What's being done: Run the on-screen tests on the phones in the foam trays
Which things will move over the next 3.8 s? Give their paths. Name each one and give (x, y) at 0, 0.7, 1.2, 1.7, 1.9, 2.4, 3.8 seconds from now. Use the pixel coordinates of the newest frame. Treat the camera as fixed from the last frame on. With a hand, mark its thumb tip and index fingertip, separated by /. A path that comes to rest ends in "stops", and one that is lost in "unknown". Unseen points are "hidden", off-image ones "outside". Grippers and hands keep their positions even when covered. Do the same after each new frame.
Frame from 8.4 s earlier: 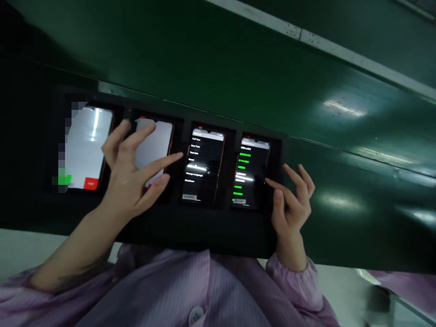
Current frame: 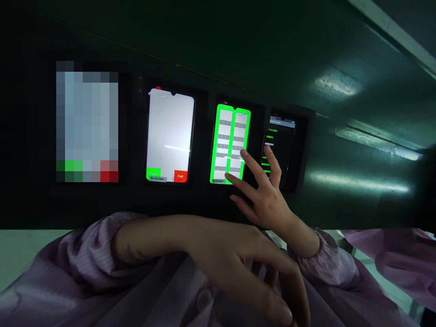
left hand: outside outside/(291, 319) outside/(292, 313) (301, 318)/(292, 291) (303, 317)/(292, 289) (296, 308)/(291, 280) (299, 290)/(292, 270)
right hand: (230, 192)/(222, 176) (251, 179)/(245, 170) (227, 172)/(220, 159) (234, 160)/(223, 145) (257, 160)/(243, 143) (250, 159)/(237, 149) (260, 143)/(248, 131)

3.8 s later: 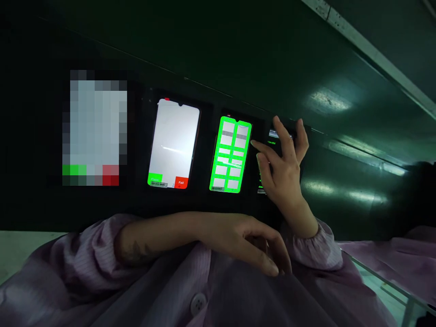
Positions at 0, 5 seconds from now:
left hand: (291, 298)/(285, 279) (74, 298)/(99, 213)
right hand: (259, 155)/(248, 144) (164, 165)/(174, 154)

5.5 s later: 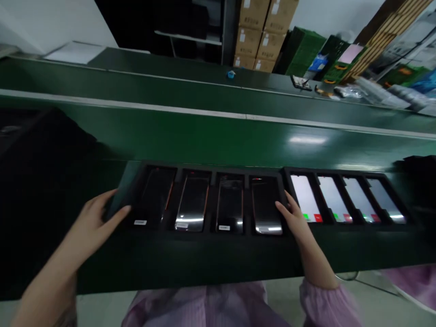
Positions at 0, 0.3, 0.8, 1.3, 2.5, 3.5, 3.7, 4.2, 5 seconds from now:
black foam tray with four phones: (212, 203) (224, 197) (224, 197) (222, 195) (218, 196) (218, 190) stops
right hand: (274, 196)/(275, 187) (233, 203)/(233, 194) (204, 209)/(214, 190) (243, 199)/(248, 191) (270, 194)/(275, 191) (245, 203)/(237, 204) (266, 200)/(258, 194) (255, 201)/(247, 189) (215, 214)/(205, 206)

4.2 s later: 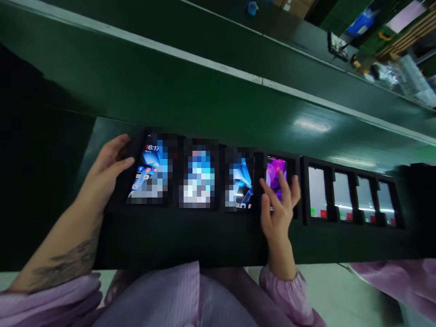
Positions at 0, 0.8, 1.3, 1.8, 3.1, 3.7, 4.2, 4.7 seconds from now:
black foam tray with four phones: (220, 178) (221, 178) (221, 178) (221, 178) (221, 178) (221, 178) (218, 178) (186, 173)
left hand: (138, 157)/(125, 135) (146, 203)/(128, 158) (150, 195)/(126, 153) (160, 180)/(127, 144) (154, 172)/(127, 137) (148, 164)/(125, 139) (132, 165)/(113, 142) unknown
right hand: (262, 194)/(255, 179) (214, 202)/(203, 192) (207, 197)/(199, 184) (210, 190)/(206, 179) (208, 189)/(206, 178) (237, 194)/(231, 183) (299, 207)/(298, 194) (255, 211)/(246, 208)

